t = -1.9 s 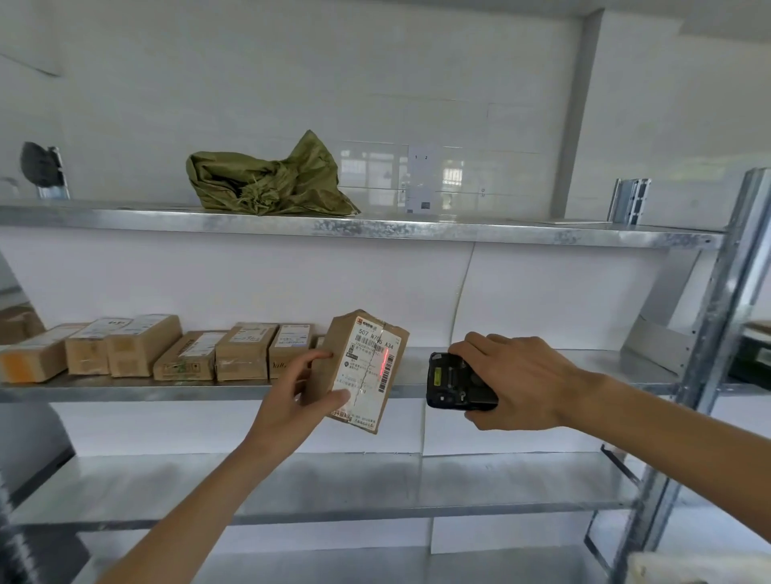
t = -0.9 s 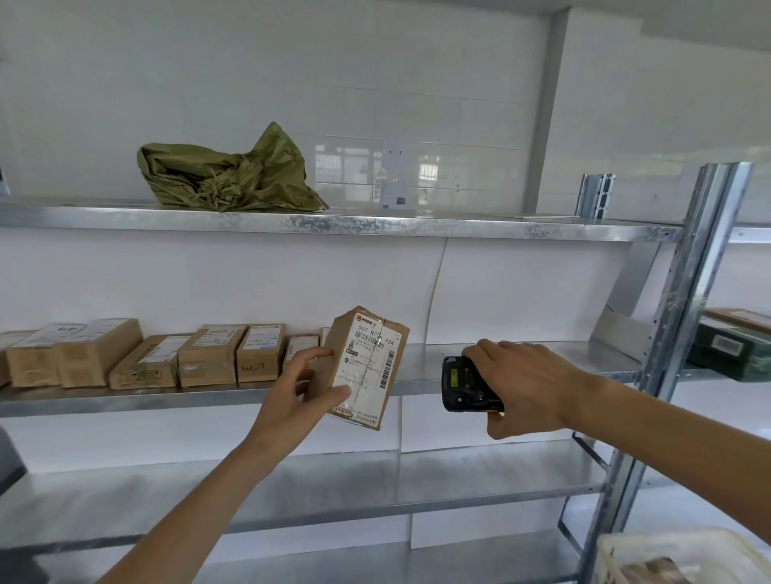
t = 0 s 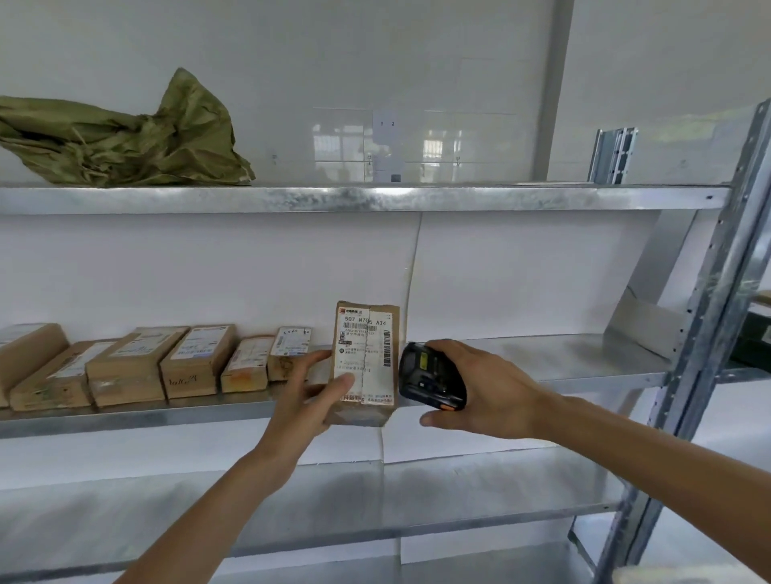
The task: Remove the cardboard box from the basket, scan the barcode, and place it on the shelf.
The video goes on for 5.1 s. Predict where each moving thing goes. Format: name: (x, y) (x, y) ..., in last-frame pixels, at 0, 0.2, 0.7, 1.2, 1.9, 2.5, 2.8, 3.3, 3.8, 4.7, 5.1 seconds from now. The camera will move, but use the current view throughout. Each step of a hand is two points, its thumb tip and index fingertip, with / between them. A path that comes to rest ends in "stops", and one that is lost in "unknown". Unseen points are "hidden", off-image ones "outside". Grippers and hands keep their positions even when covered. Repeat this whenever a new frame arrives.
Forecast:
black handheld barcode scanner: (431, 377) (431, 365) (404, 356) (366, 348) (359, 333) (363, 334) (324, 350) (8, 479) outside outside outside
cardboard box with 9132 sticker: (364, 362) (387, 359) (371, 358) (339, 356) (334, 342) (332, 338) (332, 338) (332, 338) hidden hidden hidden
left hand: (353, 376)/(339, 351) (378, 364)/(364, 345) (366, 381)/(358, 352) (334, 365)/(327, 346) (330, 342)/(319, 327) (323, 346)/(311, 325) (278, 371)/(262, 345) outside unknown
right hand: (421, 419)/(419, 347) (423, 400)/(420, 337) (394, 383)/(392, 337) (357, 367)/(359, 338) (350, 349)/(354, 324) (358, 353)/(355, 321) (318, 373)/(309, 324) (18, 510)/(6, 448) outside outside outside

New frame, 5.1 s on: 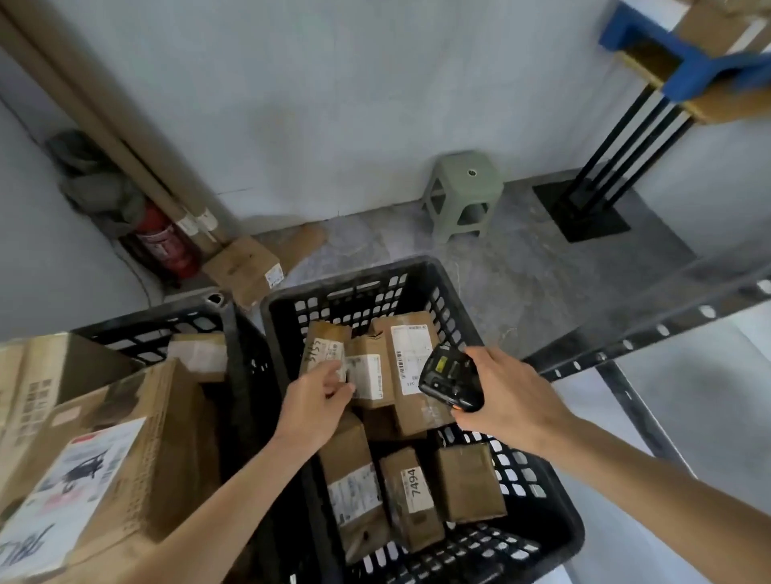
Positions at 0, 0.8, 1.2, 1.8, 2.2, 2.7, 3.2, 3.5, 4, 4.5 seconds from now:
black handheld barcode scanner: (452, 378) (413, 368) (413, 372) (421, 365) (429, 361) (467, 337) hidden hidden hidden hidden
small taped cardboard box with white label: (369, 372) (376, 373) (378, 373) (381, 370) (383, 365) (394, 330) hidden hidden hidden hidden
left hand: (350, 385)/(338, 360) (380, 397)/(352, 374) (380, 400)/(364, 375) (381, 393)/(365, 377) (382, 390)/(364, 370) (382, 361)/(361, 321) unknown
right hand: (448, 407)/(458, 352) (416, 391)/(415, 345) (414, 395)/(414, 352) (423, 397)/(421, 357) (428, 394)/(429, 353) (452, 379)/(465, 324) unknown

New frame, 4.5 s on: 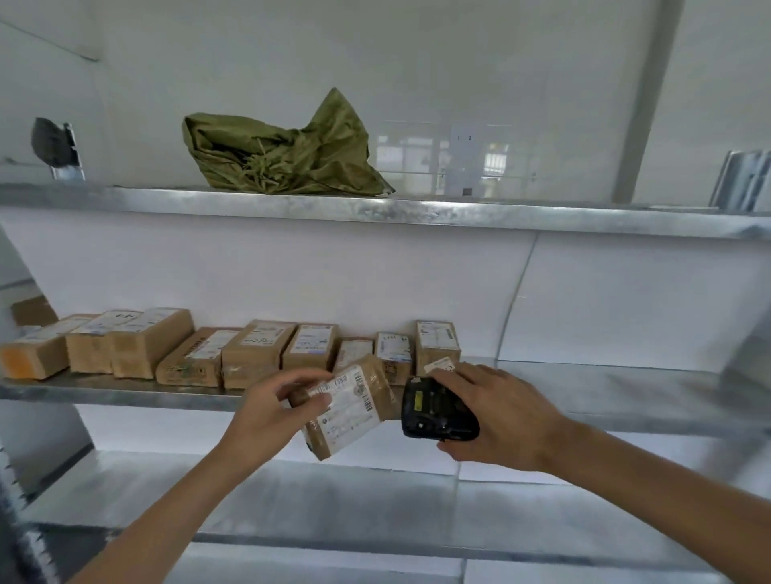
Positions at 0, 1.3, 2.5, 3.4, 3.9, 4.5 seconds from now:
black handheld barcode scanner: (437, 411) (501, 399) (517, 410) (588, 390) (523, 394) (518, 378)
small taped cardboard box with white label: (346, 407) (369, 390) (411, 382) (553, 374) (497, 380) (494, 367)
left hand: (326, 398)/(333, 378) (359, 377)/(363, 358) (382, 361)/(385, 351) (548, 405)/(538, 370) (489, 401)/(490, 377) (488, 380)/(488, 358)
right hand: (437, 443)/(424, 370) (525, 434)/(506, 372) (535, 447)/(510, 372) (599, 420)/(571, 367) (534, 418)/(514, 385) (527, 400)/(511, 374)

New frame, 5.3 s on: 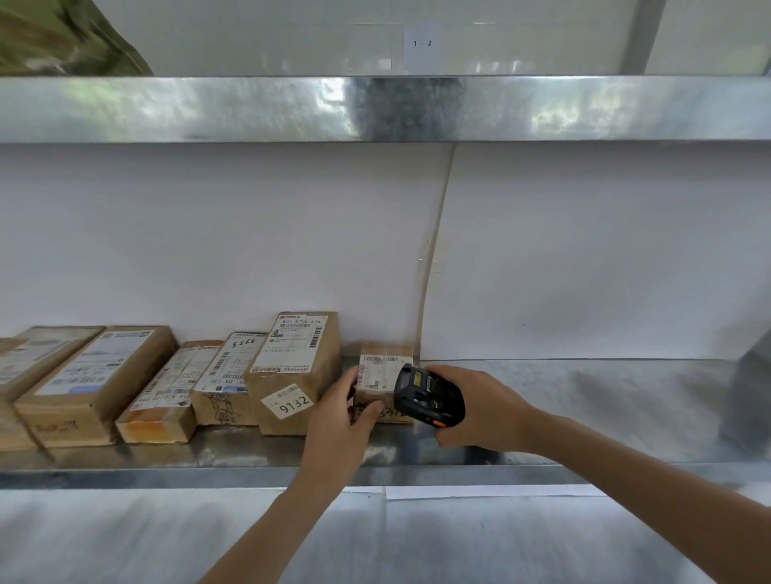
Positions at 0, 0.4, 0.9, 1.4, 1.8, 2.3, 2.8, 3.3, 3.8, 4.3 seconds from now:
black handheld barcode scanner: (429, 397) (444, 410) outside hidden hidden outside outside outside outside outside
left hand: (377, 404)/(374, 369) (374, 423)/(340, 371) outside unknown
right hand: (434, 438)/(416, 383) (455, 465)/(431, 396) outside unknown

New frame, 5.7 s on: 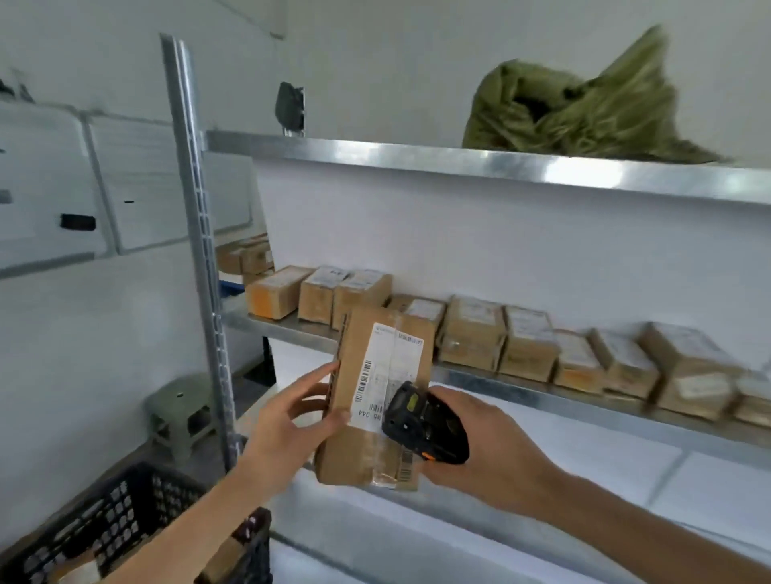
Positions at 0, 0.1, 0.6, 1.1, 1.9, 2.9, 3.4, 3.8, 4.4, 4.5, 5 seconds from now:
black handheld barcode scanner: (425, 424) (515, 415) outside outside outside outside outside outside outside outside outside
long cardboard box with white shipping label: (377, 396) (451, 381) outside outside outside outside outside outside outside outside outside
left hand: (345, 419)/(339, 369) (415, 401)/(406, 347) outside outside outside outside outside outside outside outside outside
right hand: (420, 468)/(415, 399) (506, 460)/(499, 372) outside outside outside outside outside outside outside outside outside

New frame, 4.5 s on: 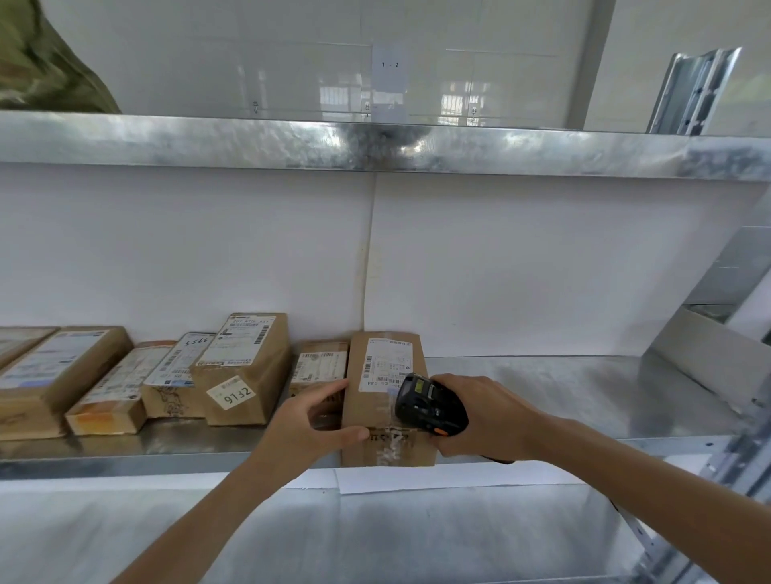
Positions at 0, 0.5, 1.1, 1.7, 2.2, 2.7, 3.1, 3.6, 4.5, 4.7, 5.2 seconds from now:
black handheld barcode scanner: (430, 406) (430, 402) (339, 404) hidden hidden outside outside outside outside outside outside
long cardboard box with white shipping label: (387, 397) (384, 393) (375, 468) hidden hidden hidden hidden hidden hidden hidden hidden
left hand: (369, 439)/(353, 379) (368, 431)/(350, 378) (236, 444)/(220, 378) unknown
right hand: (435, 445)/(427, 403) (429, 437)/(423, 396) (341, 456)/(325, 358) unknown

